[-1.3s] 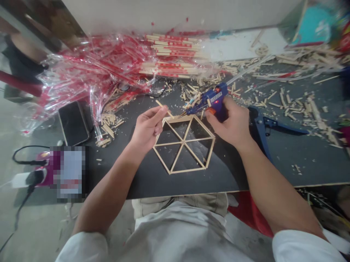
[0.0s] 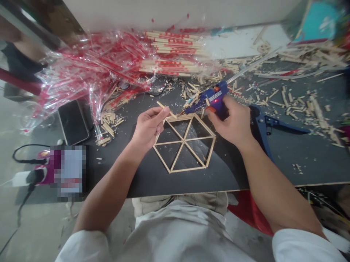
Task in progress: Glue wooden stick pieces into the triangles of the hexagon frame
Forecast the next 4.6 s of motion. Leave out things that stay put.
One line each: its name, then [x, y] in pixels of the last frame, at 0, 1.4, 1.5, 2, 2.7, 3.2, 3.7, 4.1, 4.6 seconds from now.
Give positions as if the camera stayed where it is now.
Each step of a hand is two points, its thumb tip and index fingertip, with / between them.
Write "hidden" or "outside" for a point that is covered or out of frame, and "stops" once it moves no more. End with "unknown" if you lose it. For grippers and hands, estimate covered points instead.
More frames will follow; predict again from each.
blue hot glue gun: [212, 98] [229, 95] stops
short wooden stick piece: [167, 110] [177, 117] [178, 117] [179, 115] [178, 117] [178, 117] [177, 118] [177, 118] [181, 118]
left hand: [172, 108]/[168, 114] [183, 121]/[182, 121] [184, 122]/[184, 121] [164, 117]/[166, 115] [165, 120]/[167, 119] [165, 119]/[167, 119] [165, 120]/[167, 119] [168, 117]/[168, 116] [180, 127]/[181, 125]
right hand: [208, 112]/[211, 107] [178, 124]/[181, 118] [179, 125]/[183, 119] [192, 115]/[189, 117] [186, 120]/[179, 122] [184, 120]/[178, 123] [183, 120]/[177, 123] [182, 119]/[178, 122] [186, 124]/[186, 116]

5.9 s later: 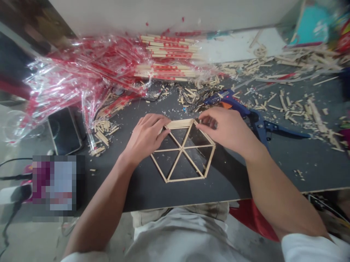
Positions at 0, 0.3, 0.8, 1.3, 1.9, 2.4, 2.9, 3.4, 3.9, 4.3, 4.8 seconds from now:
left hand: [169, 130]/[171, 124] [174, 128]/[174, 127] [174, 126]/[175, 132] [173, 127]/[173, 133] [175, 127]/[173, 133] [176, 128]/[175, 130] [176, 127]/[174, 128] [158, 123]/[167, 124] [159, 123]/[168, 126] [161, 123]/[169, 124] [161, 123]/[170, 123]
right hand: [197, 125]/[199, 124] [199, 132]/[203, 132] [199, 131]/[201, 130] [199, 131]/[201, 130] [198, 132]/[202, 131] [190, 127]/[195, 126] [180, 125]/[177, 128] [179, 125]/[176, 131] [181, 127]/[176, 132] [188, 121]/[184, 120] [186, 125]/[186, 127]

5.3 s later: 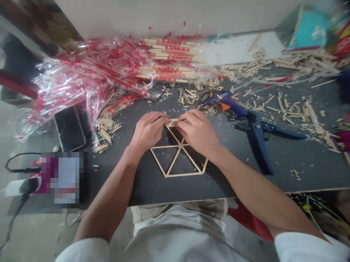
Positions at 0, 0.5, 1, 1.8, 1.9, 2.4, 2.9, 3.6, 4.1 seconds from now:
blue hot glue gun: [226, 101] [226, 101] [226, 101] [226, 101] [226, 101] [226, 101] [227, 97] [236, 90] [245, 88]
clear and red chopstick packet: hidden hidden hidden hidden hidden [170, 73] [151, 9] [124, 104] [144, 99]
left hand: [162, 122]/[170, 123] [161, 122]/[170, 124] [160, 121]/[169, 122] [158, 110]/[165, 108] [161, 102]/[167, 100] [168, 69]/[168, 71] [153, 29]/[153, 19] [132, 109]/[135, 111] [146, 116]/[149, 119]
right hand: [177, 124]/[176, 129] [178, 124]/[176, 130] [212, 106]/[208, 109] [235, 96]/[230, 96] [235, 96]/[229, 96] [232, 97]/[224, 97] [221, 103]/[226, 96] [230, 102]/[241, 89] [239, 103]/[249, 85]

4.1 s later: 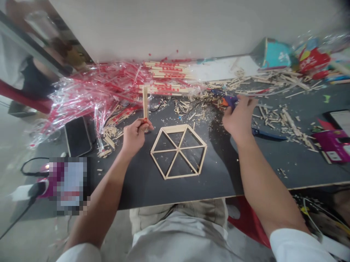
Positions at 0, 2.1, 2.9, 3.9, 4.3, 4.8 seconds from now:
blue hot glue gun: [229, 100] [217, 104] stops
long wooden chopstick: hidden [187, 111] [185, 123] [191, 108] [186, 117] [187, 121]
long wooden chopstick: hidden [178, 112] [166, 127] [146, 118] [150, 125] [158, 121]
right hand: [227, 112]/[233, 98] [207, 109]/[206, 113] [192, 121]/[191, 123] [207, 112]/[199, 111] [199, 119]/[192, 119] [200, 121]/[193, 122]

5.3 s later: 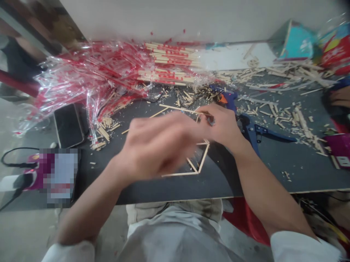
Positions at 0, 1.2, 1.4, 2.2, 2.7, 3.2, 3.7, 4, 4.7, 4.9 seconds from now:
long wooden chopstick: [190, 111] [193, 120] [194, 120] [194, 127] stops
left hand: [178, 126]/[181, 124] [160, 120]/[163, 121] [161, 121]/[164, 122] [161, 126]/[163, 126] [164, 128]/[164, 126] [166, 129]/[165, 128] [176, 137]/[175, 134] [178, 136]/[172, 124] [177, 136]/[176, 129] [177, 136]/[176, 129]
right hand: [204, 117]/[195, 115] [197, 121]/[196, 123] [197, 122]/[196, 125] [198, 128]/[199, 132] [196, 129]/[197, 131] [196, 128]/[197, 132] [196, 126]/[196, 130] [196, 125]/[196, 129] [193, 125]/[192, 129] [192, 126]/[190, 129]

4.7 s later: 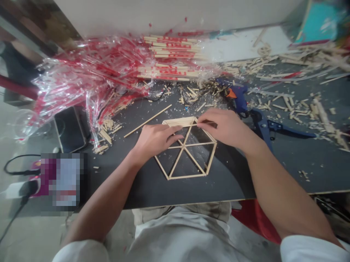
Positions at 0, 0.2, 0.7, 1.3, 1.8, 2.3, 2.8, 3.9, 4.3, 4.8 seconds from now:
left hand: [181, 136]/[180, 128] [181, 136]/[180, 128] [181, 136]/[180, 129] [180, 134]/[180, 129] [180, 134]/[180, 129] [180, 134]/[180, 128] [181, 134]/[174, 118] [186, 132]/[180, 129] [183, 130]/[182, 130] [184, 129]/[180, 131]
right hand: [199, 124]/[197, 128] [197, 124]/[195, 128] [195, 125]/[194, 127] [193, 126]/[194, 129] [193, 126]/[193, 128] [193, 126]/[194, 128] [191, 127]/[194, 128] [191, 125]/[191, 127] [193, 126]/[191, 128] [188, 126]/[184, 128]

